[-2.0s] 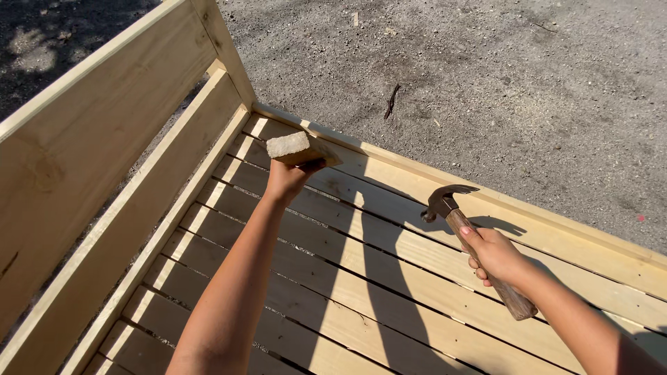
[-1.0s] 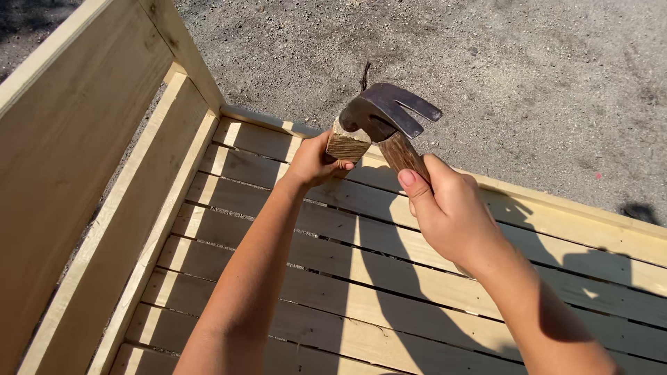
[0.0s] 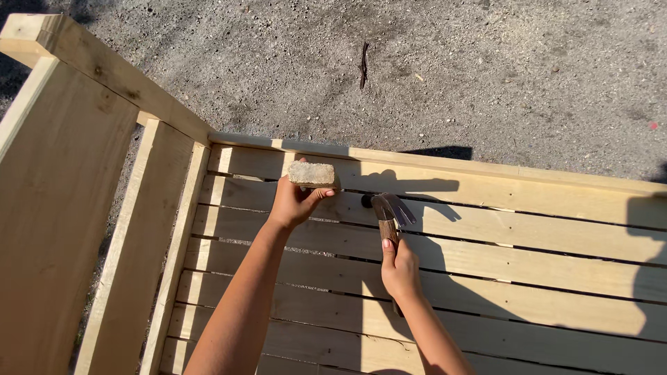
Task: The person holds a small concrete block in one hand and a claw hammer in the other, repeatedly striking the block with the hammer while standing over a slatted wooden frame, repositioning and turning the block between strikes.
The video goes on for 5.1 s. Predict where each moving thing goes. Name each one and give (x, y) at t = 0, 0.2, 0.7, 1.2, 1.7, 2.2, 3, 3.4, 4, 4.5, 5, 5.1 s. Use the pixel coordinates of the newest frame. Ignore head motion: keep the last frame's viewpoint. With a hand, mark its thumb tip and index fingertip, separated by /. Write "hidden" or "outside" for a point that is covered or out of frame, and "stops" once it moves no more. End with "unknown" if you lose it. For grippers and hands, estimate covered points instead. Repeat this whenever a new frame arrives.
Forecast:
wooden wedge block: (312, 176) (311, 180) (310, 179) (314, 169) (326, 152) (326, 151) (292, 137) (307, 187) (322, 176) (321, 186) (314, 209) (311, 218)
claw hammer with wooden handle: (389, 231) (389, 233) (388, 234) (388, 228) (375, 229) (373, 209) (407, 247) (406, 248) (409, 214) (410, 224) (399, 266) (401, 266)
left hand: (333, 192)/(324, 180) (333, 193)/(321, 181) (334, 194)/(320, 182) (334, 185)/(327, 170) (339, 173)/(332, 152) (340, 172)/(331, 150) (321, 167)/(316, 154) (324, 205)/(316, 186) (331, 197)/(324, 169) (328, 202)/(320, 175) (328, 221)/(317, 207) (325, 225)/(314, 213)
right hand: (386, 241)/(389, 244) (386, 241)/(389, 246) (384, 242)/(388, 250) (384, 236)/(388, 244) (375, 225)/(383, 223) (373, 226)/(383, 239) (408, 238)/(400, 259) (406, 241)/(397, 256) (406, 238)/(407, 246) (406, 230)/(402, 243) (395, 271)/(394, 281) (398, 271)/(396, 282)

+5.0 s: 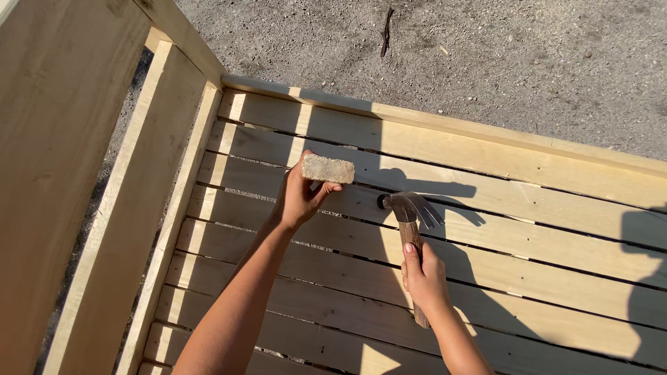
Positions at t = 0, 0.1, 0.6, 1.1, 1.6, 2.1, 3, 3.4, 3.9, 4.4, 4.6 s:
wooden wedge block: (328, 171) (325, 181) (326, 189) (330, 184) (324, 178) (324, 169) (320, 177) (331, 176) (330, 184) (325, 201) (312, 203)
claw hammer with wooden handle: (411, 240) (411, 240) (409, 233) (449, 207) (431, 218) (384, 227) (438, 235) (391, 222) (419, 229) (393, 246) (382, 250)
left hand: (342, 185)/(332, 169) (338, 189)/(328, 175) (329, 191)/(322, 178) (333, 189)/(325, 176) (335, 185)/(323, 176) (338, 184)/(325, 172) (329, 196)/(327, 178) (332, 187)/(335, 169) (331, 196)/(331, 179) (332, 212)/(323, 198) (325, 215)/(315, 201)
right hand: (406, 244)/(402, 255) (409, 245)/(405, 256) (405, 245)/(408, 254) (435, 233)/(424, 234) (413, 235)/(411, 229) (379, 232)/(393, 236) (445, 237)/(426, 247) (378, 232)/(396, 250) (415, 244)/(411, 257) (390, 260)/(398, 263) (379, 260)/(395, 266)

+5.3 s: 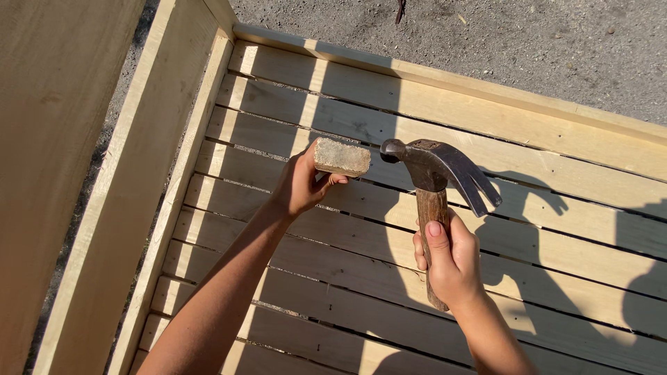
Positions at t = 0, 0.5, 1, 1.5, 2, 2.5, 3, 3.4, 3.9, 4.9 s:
wooden wedge block: (341, 159) (344, 155) (347, 148) (343, 150) (334, 154) (319, 163) (291, 133) (294, 190) (315, 192) (314, 183)
claw hammer with wooden handle: (432, 207) (452, 193) (406, 216) (400, 212) (391, 232) (378, 233) (382, 216) (423, 225) (412, 240) (379, 250)
left hand: (349, 174)/(342, 153) (352, 170)/(345, 146) (351, 165)/(345, 135) (349, 171)/(344, 145) (342, 175)/(337, 156) (340, 187)/(333, 163) (338, 173)/(326, 145) (324, 211)/(315, 189) (336, 215)/(326, 194) (333, 209)/(329, 188)
right hand: (432, 221)/(419, 225) (451, 216)/(434, 215) (405, 226)/(406, 232) (399, 228)/(407, 239) (385, 240)/(391, 231) (378, 244)/(391, 247) (384, 228)/(390, 228) (424, 226)/(418, 238) (407, 243)/(404, 254) (376, 253)/(387, 264)

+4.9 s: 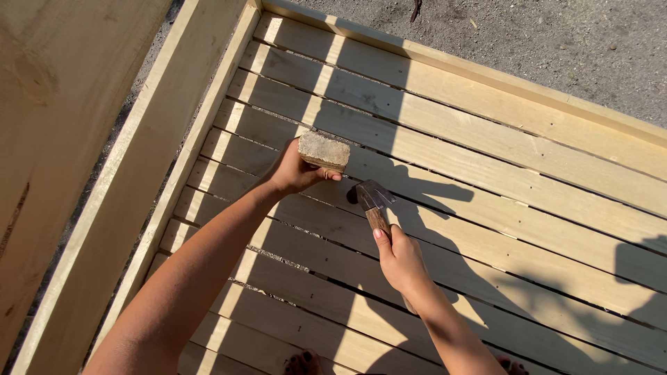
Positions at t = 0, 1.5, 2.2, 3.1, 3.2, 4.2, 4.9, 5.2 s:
wooden wedge block: (323, 153) (301, 169) (322, 178) (314, 182) (326, 185) (307, 213) stops
claw hammer with wooden handle: (378, 221) (404, 190) (385, 211) (383, 219) (395, 192) (375, 293) (381, 251) (396, 212)
left hand: (339, 179)/(337, 159) (319, 196)/(318, 175) (331, 197)/(333, 175) (330, 203)/(330, 179) (329, 205)/(329, 182) (312, 217)/(314, 198) stops
right hand: (375, 223)/(385, 236) (409, 189)/(398, 207) (386, 234)/(392, 228) (379, 241)/(384, 228) (402, 214)/(414, 231) (372, 314)/(383, 290) (378, 258)/(394, 244) (392, 223)/(398, 225)

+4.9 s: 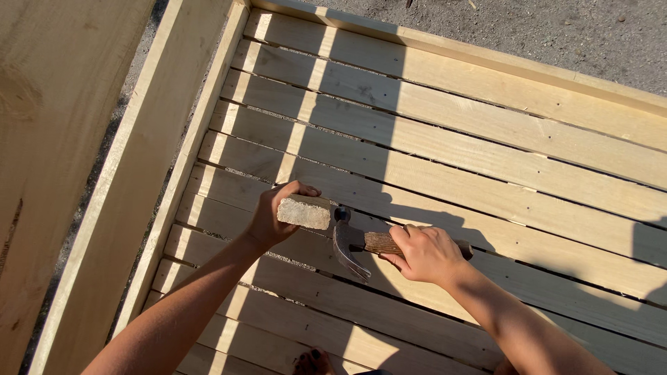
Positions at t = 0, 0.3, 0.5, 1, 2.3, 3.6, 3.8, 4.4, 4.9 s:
wooden wedge block: (304, 211) (305, 209) (306, 200) (307, 197) (310, 210) (316, 203) (315, 202) (335, 181) (263, 155)
claw hammer with wooden handle: (384, 244) (397, 204) (376, 222) (408, 228) (398, 235) (381, 240) (376, 248) (416, 174) (377, 131)
left hand: (315, 213)/(312, 195) (311, 211)/(313, 194) (315, 210)/(314, 194) (320, 208)/(314, 194) (316, 207)/(311, 193) (316, 202)/(311, 188) (316, 203)/(311, 189) (332, 198)/(325, 178) (307, 159)/(253, 144)
right hand: (380, 251)/(397, 237) (393, 216)/(400, 217) (377, 224)/(393, 228) (403, 220)/(397, 234) (391, 249)/(392, 252) (376, 252)/(382, 250) (371, 251)/(378, 246) (405, 168)/(426, 189) (366, 132)/(371, 146)

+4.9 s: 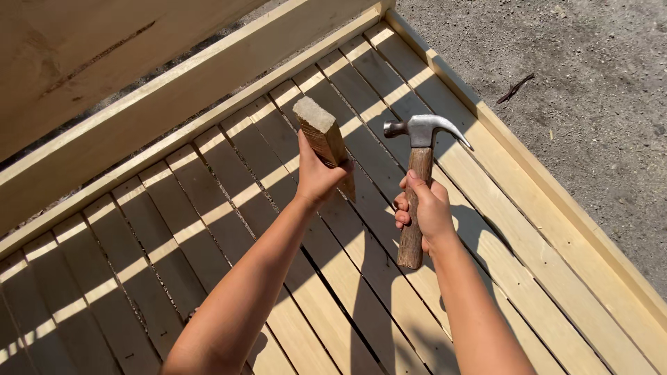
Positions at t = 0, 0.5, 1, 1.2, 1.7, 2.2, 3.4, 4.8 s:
wooden wedge block: (324, 138) (249, 190) (297, 163) (305, 166) (301, 178) (308, 173) (311, 176) (314, 170)
claw hammer with wooden handle: (419, 179) (385, 173) (395, 163) (367, 182) (357, 195) (377, 183) (399, 202) (364, 244)
left hand: (353, 163)/(323, 125) (283, 203)/(261, 172) (323, 186)/(301, 145) (330, 186)/(311, 154) (326, 185)/(310, 156) (328, 188)/(314, 158) (329, 196)/(309, 159) (274, 244)/(264, 221)
right hand: (411, 174)/(407, 187) (374, 172)/(374, 183) (401, 185)/(388, 183) (358, 210)/(370, 193) (360, 221)/(365, 219) (376, 215)/(378, 215) (398, 212)/(396, 224) (352, 256)/(355, 234)

